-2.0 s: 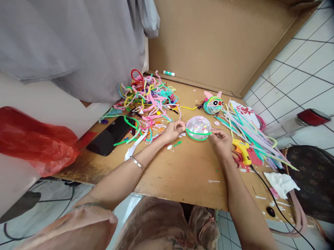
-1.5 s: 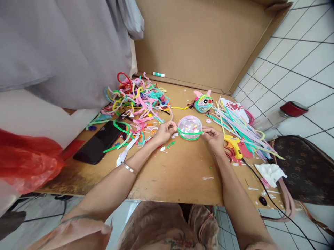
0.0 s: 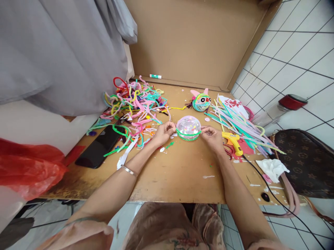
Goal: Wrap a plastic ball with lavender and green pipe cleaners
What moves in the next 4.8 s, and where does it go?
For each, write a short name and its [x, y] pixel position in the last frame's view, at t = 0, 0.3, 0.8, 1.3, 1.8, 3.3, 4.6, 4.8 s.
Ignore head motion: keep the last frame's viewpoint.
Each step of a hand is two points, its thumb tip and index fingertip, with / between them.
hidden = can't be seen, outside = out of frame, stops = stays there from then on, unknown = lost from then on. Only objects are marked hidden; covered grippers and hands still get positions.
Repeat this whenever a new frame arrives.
green pipe cleaner: [188, 135] [189, 135] [188, 135] [188, 137] [174, 148] [176, 147] [190, 137] [190, 136]
right hand: [198, 132]/[201, 133] [199, 132]/[201, 133] [199, 132]/[201, 133] [198, 131]/[201, 133] [198, 132]/[200, 132] [192, 142]/[199, 131] [201, 137]/[198, 128] [201, 138]/[200, 126]

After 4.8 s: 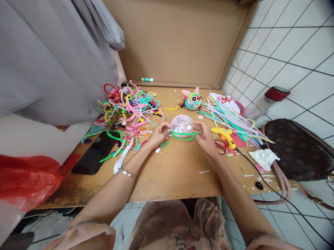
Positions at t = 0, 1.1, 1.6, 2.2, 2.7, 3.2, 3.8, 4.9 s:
green pipe cleaner: [184, 135] [184, 135] [182, 134] [182, 134] [184, 135] [184, 134] [182, 132] [181, 127]
right hand: [194, 135]/[193, 124] [192, 135]/[194, 126] [191, 134]/[193, 126] [192, 133]/[193, 127] [193, 132]/[193, 127] [192, 132]/[193, 127] [189, 132]/[193, 127] [189, 127]/[193, 127]

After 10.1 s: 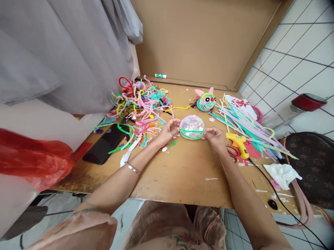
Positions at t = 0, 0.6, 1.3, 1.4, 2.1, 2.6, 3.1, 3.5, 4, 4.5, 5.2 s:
left hand: [184, 129]/[181, 124] [179, 133]/[185, 121] [185, 132]/[184, 121] [184, 132]/[184, 121] [184, 132]/[184, 122] [187, 137]/[186, 120] [186, 140]/[185, 121] [187, 142]/[183, 121] [187, 143]/[185, 121] [183, 130]/[187, 122] [178, 137]/[187, 123]

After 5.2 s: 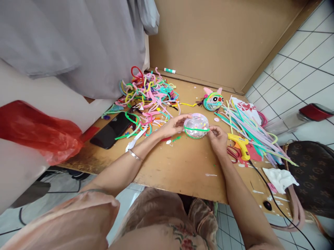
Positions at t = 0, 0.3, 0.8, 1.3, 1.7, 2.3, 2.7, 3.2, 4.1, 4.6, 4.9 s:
clear plastic ball with lavender wrapping: [196, 126] [196, 125] [196, 126] [194, 127] [191, 129] [190, 132] [190, 132] [189, 133] [193, 130] [195, 127] [195, 127]
green pipe cleaner: [197, 130] [197, 130] [197, 130] [194, 132] [195, 134] [195, 140] [195, 140] [194, 141] [195, 127] [198, 119] [198, 120]
left hand: [184, 132]/[194, 119] [189, 134]/[194, 119] [189, 134]/[194, 120] [186, 124]/[187, 123] [196, 141]/[194, 116] [192, 134]/[193, 124] [193, 133]/[192, 125] [194, 134]/[193, 126] [188, 126]/[190, 117] [196, 132]/[191, 115] [196, 136]/[192, 115]
right hand: [206, 129]/[208, 130] [206, 129]/[208, 130] [207, 129]/[208, 130] [205, 131]/[205, 130] [202, 133]/[200, 133] [198, 134]/[197, 134] [199, 134]/[197, 135] [198, 137]/[198, 138] [204, 136]/[204, 135] stops

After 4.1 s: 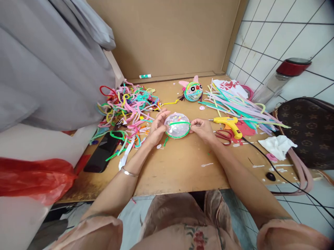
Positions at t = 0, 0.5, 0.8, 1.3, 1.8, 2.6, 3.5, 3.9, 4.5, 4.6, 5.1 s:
green pipe cleaner: [178, 123] [179, 114] [179, 114] [181, 116] [178, 115] [184, 125] [178, 123] stops
left hand: [170, 124]/[171, 114] [179, 128]/[173, 112] [181, 131]/[173, 111] [181, 135]/[174, 112] [180, 132]/[171, 111] [179, 136]/[177, 117] [178, 138]/[174, 112] [179, 138]/[175, 114] [178, 138]/[178, 118] stops

